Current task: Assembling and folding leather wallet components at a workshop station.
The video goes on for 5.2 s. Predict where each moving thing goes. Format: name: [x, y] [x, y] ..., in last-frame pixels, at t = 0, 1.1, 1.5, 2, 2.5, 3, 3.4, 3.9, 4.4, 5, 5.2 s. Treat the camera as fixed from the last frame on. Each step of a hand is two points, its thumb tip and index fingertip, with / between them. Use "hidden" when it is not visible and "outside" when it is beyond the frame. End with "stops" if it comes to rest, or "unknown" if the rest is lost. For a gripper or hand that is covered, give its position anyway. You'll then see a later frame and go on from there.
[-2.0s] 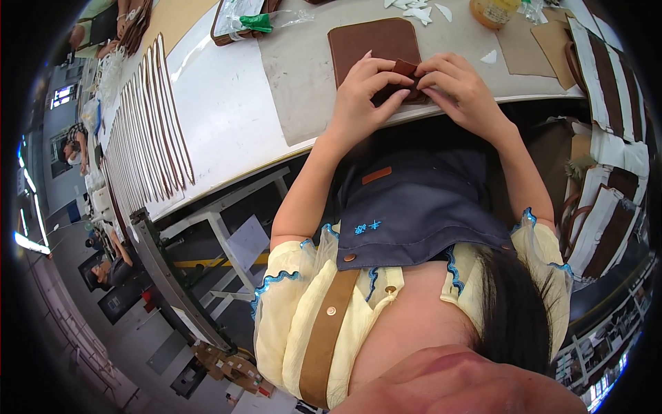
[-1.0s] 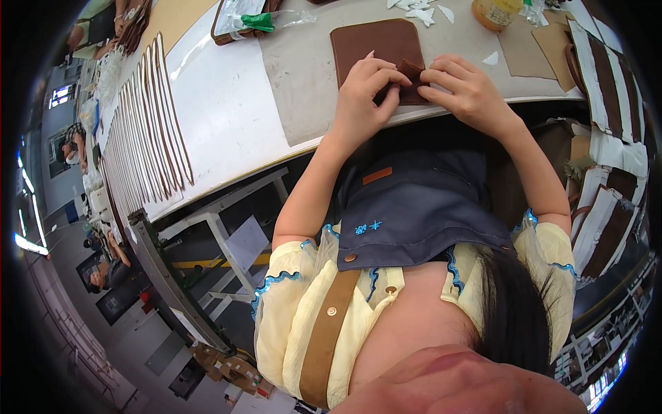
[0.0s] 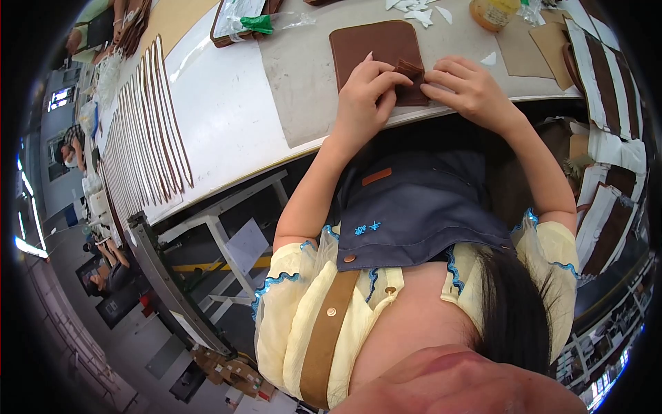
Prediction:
left hand: [396, 85]/[405, 76] [409, 94]/[408, 84] [402, 86]/[401, 77] [404, 88]/[410, 82] [396, 78]/[399, 64] [395, 78]/[405, 66] [411, 92]/[406, 81] [392, 84]/[406, 77] [402, 89]/[408, 84] [394, 80]/[408, 68] [392, 80]/[407, 74]
right hand: [442, 94]/[432, 85] [431, 93]/[428, 85] [432, 91]/[432, 80] [431, 91]/[431, 83] [432, 97]/[434, 90] [433, 98]/[433, 90] [430, 91]/[432, 82] [427, 101]/[430, 92] [425, 94]/[428, 86] [442, 96]/[435, 87] [441, 96]/[432, 88]

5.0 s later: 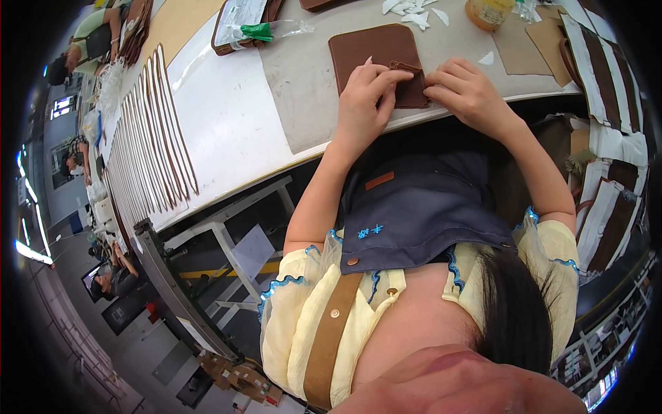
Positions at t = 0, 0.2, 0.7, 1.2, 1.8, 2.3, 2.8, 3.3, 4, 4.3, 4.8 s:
left hand: [393, 84]/[406, 71] [391, 84]/[405, 77] [403, 91]/[398, 84] [399, 92]/[406, 85] [412, 100]/[409, 85] [409, 96]/[405, 85] [395, 88]/[407, 79] [400, 87]/[407, 79] [402, 88]/[398, 80] [398, 88]/[406, 75] [401, 89]/[407, 82]
right hand: [441, 98]/[434, 89] [440, 98]/[431, 91] [432, 93]/[431, 84] [437, 102]/[437, 95] [433, 94]/[433, 86] [430, 90]/[431, 83] [441, 99]/[432, 90] [438, 101]/[430, 92] [434, 94]/[431, 86] [439, 99]/[432, 92] [436, 100]/[429, 92]

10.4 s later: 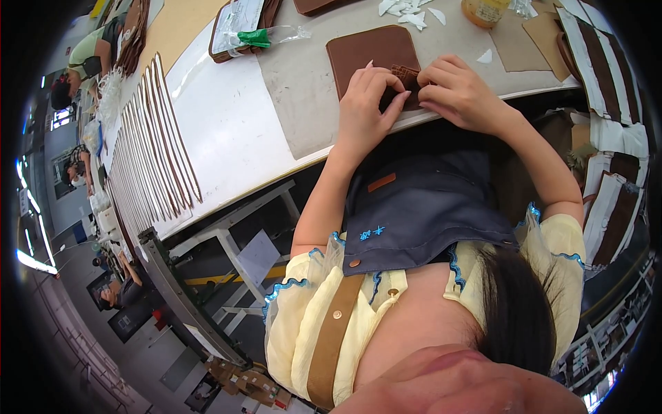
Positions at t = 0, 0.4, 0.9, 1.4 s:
left hand: [404, 92]/[398, 87] [405, 95]/[400, 84] [398, 89]/[409, 75] [397, 89]/[409, 80]

